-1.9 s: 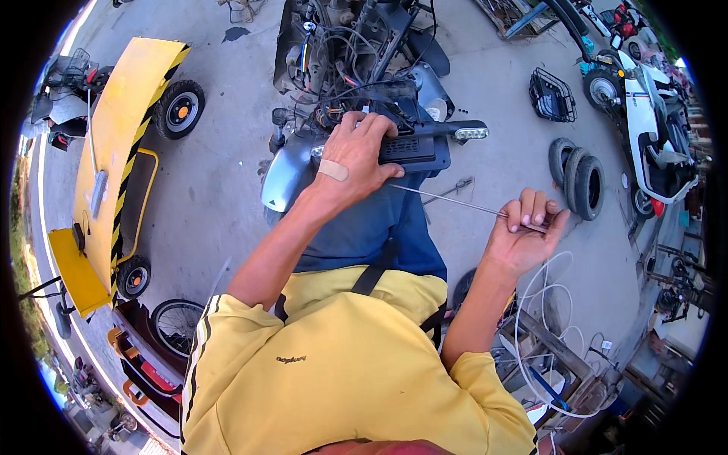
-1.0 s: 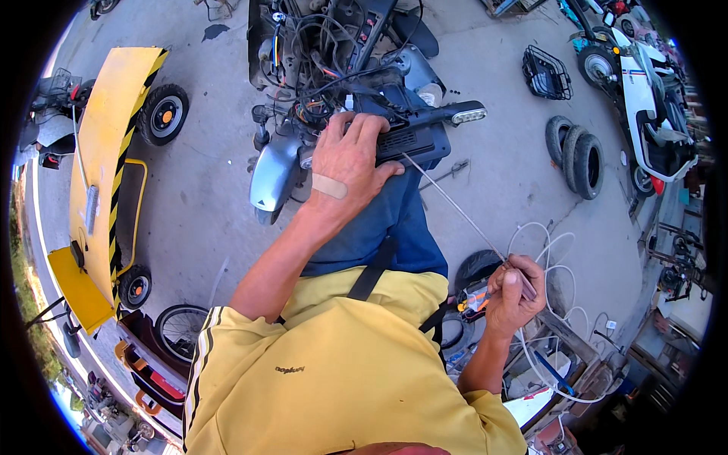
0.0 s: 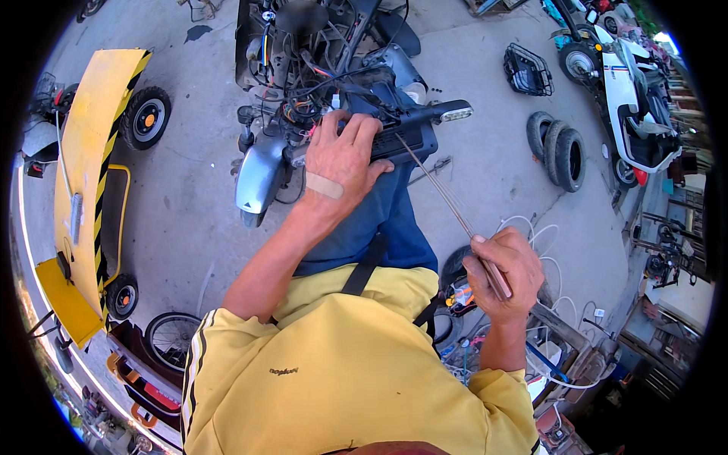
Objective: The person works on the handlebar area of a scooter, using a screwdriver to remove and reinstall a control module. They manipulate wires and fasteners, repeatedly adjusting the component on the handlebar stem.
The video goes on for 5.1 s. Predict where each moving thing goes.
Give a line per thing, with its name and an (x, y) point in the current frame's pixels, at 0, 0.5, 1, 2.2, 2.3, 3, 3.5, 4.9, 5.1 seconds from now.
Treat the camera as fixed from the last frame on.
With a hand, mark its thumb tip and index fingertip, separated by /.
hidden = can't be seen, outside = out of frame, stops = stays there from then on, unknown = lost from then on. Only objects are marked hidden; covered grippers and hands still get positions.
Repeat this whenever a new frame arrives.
long screwdriver with reddish handle: (457, 216) (471, 78) (502, 92) (375, 92) (372, 90) (395, 71) (395, 214) (423, 209) (438, 208)
black control module with turn signals: (383, 139) (385, 142) (386, 145) (380, 158) (379, 159) (377, 146) (380, 144) (397, 143) (397, 143)
small black plastic cover: (387, 140) (387, 140) (387, 140) (387, 140) (387, 140) (387, 140) hidden (248, 183) (249, 185)
left hand: (382, 167)/(378, 127) (381, 167)/(377, 131) (382, 169)/(379, 128) (371, 185)/(367, 146) (370, 185)/(367, 145) (367, 179)/(379, 164) (371, 177)/(375, 151) (252, 184)/(246, 179) (247, 185)/(239, 181)
right hand: (468, 249)/(481, 237) (485, 39)/(492, 57) (539, 37)/(510, 53) outside/(342, 10) outside/(341, 11) outside (386, 217)/(395, 209) (403, 206)/(411, 198) (417, 199)/(421, 189)

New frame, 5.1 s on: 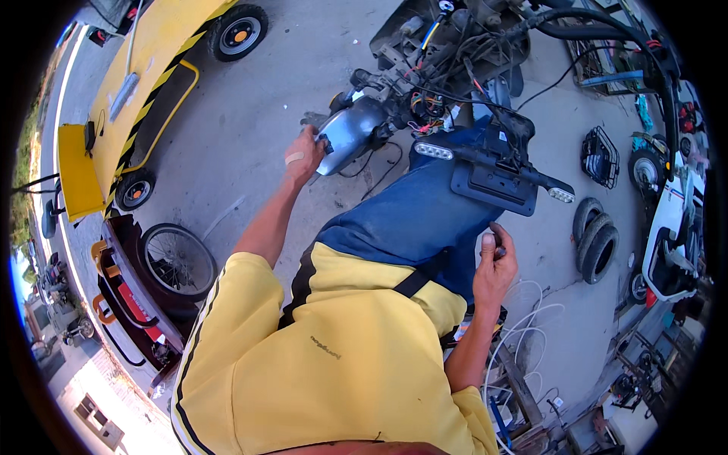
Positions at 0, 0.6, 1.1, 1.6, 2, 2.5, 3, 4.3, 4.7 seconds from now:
long screwdriver with reddish handle: (499, 250) (493, 241) (496, 245) (523, 215) (564, 175) hidden hidden hidden hidden
black control module with turn signals: (495, 180) (490, 173) (491, 172) (504, 172) (548, 111) outside outside outside outside
left hand: (322, 142)/(314, 134) (465, 192)/(484, 149) (470, 199)/(495, 149) (480, 204)/(499, 153) (533, 181)/(523, 106) (567, 70)/(528, 3) (517, 42)/outside (496, 13)/outside (495, 19)/(497, 8)
right hand: (488, 234)/(491, 226) (516, 194)/(518, 187) (521, 190)/(515, 185) (515, 195)/(525, 177) (534, 156)/(575, 113) (550, 15)/outside outside (532, 1)/outside outside

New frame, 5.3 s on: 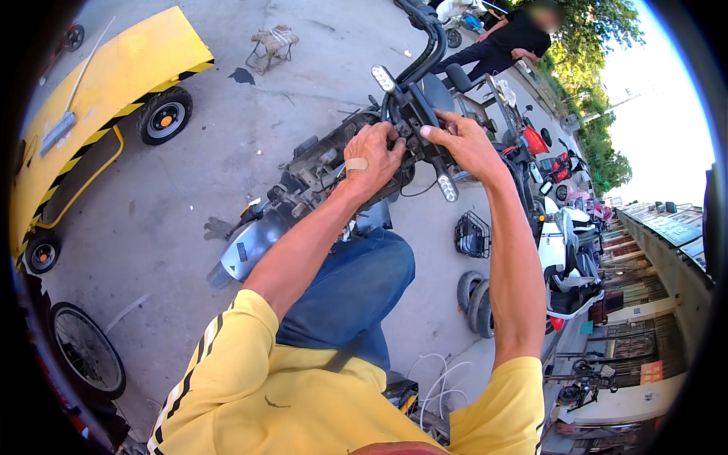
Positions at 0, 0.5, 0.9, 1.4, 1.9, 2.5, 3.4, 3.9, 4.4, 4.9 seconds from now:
left hand: (400, 143)/(391, 142) (397, 118)/(381, 103) (402, 98)/(390, 100) (391, 103)/(394, 110) (401, 101)/(401, 104) (408, 98)/(406, 104) (401, 101)/(402, 111) (399, 99)/(398, 109) (401, 99)/(403, 107) (392, 97)/(397, 109)
right hand: (425, 133)/(433, 118) (422, 138)/(433, 118) (422, 139)/(428, 117) (422, 150)/(428, 118) (427, 148)/(435, 121) (429, 141)/(436, 119) (431, 161)/(434, 117) stops

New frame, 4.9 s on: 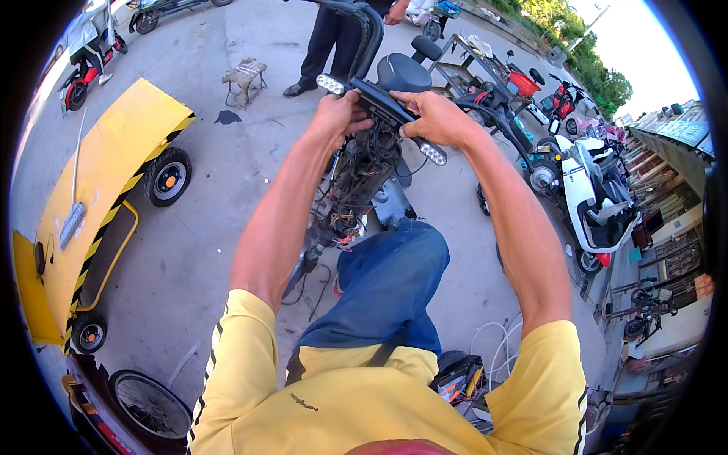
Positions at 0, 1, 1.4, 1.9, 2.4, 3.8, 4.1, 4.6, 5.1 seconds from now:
long screwdriver with reddish handle: hidden hidden hidden hidden hidden (521, 148) (574, 290) (553, 255) (468, 247)
left hand: (355, 90)/(364, 99) (344, 91)/(353, 99) (348, 95)/(361, 100) (356, 95)/(366, 105) (358, 96)/(369, 104) (345, 101)/(350, 104) (336, 159)/(338, 152) (400, 290)/(403, 284) (415, 286)/(413, 281)
right hand: (407, 133)/(395, 95) (398, 134)/(387, 96) (395, 141)/(388, 100) (408, 139)/(400, 104) (409, 140)/(400, 105) (503, 140)/(492, 127) (608, 262)/(597, 263) (551, 282)/(547, 278) (464, 249)/(458, 247)

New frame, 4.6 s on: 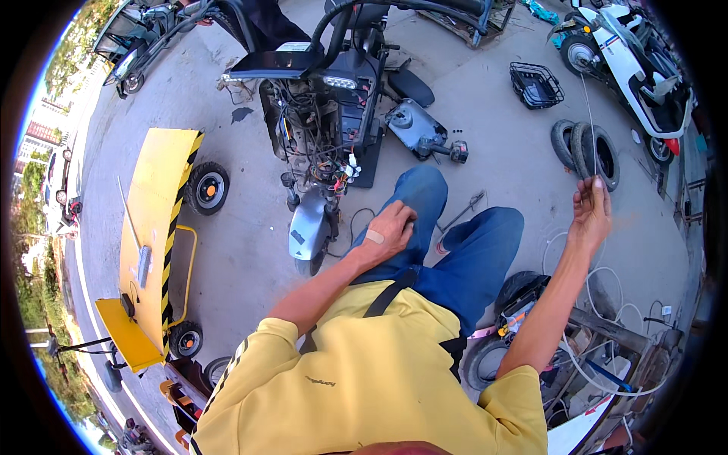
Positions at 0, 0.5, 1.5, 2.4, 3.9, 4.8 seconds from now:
long screwdriver with reddish handle: (593, 142) (501, 150) (519, 150) (525, 166) (426, 203) (346, 209)
left hand: (411, 220)/(412, 214) (432, 212)/(425, 208) (425, 161)/(424, 164) (438, 139)/(435, 139) (384, 190)/(389, 185) (282, 156)/(295, 150)
right hand: (597, 181)/(593, 176) (496, 154)/(491, 153) (514, 149)/(508, 150) (526, 168)/(517, 169) (430, 229)/(419, 220) (382, 263)/(375, 260)

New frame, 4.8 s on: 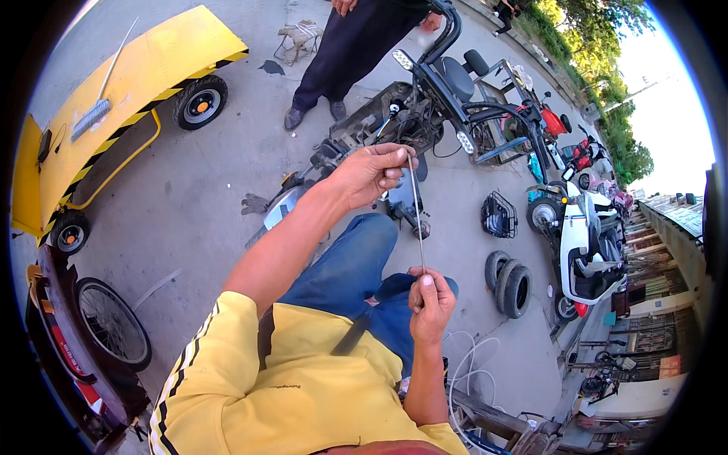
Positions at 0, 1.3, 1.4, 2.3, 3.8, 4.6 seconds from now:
long screwdriver with reddish handle: (419, 222) (414, 179) (417, 168) (427, 142) (421, 103) (417, 102)
left hand: (402, 150)/(411, 154) (434, 114)/(436, 117) (436, 109)/(437, 113) (419, 105)/(421, 106) (411, 130)/(398, 116) (404, 132)/(397, 120)
right hand: (426, 275)/(412, 271) (412, 198)/(396, 196) (415, 182)/(398, 182) (435, 142)/(414, 139) (412, 106)/(400, 107) (417, 103)/(407, 103)

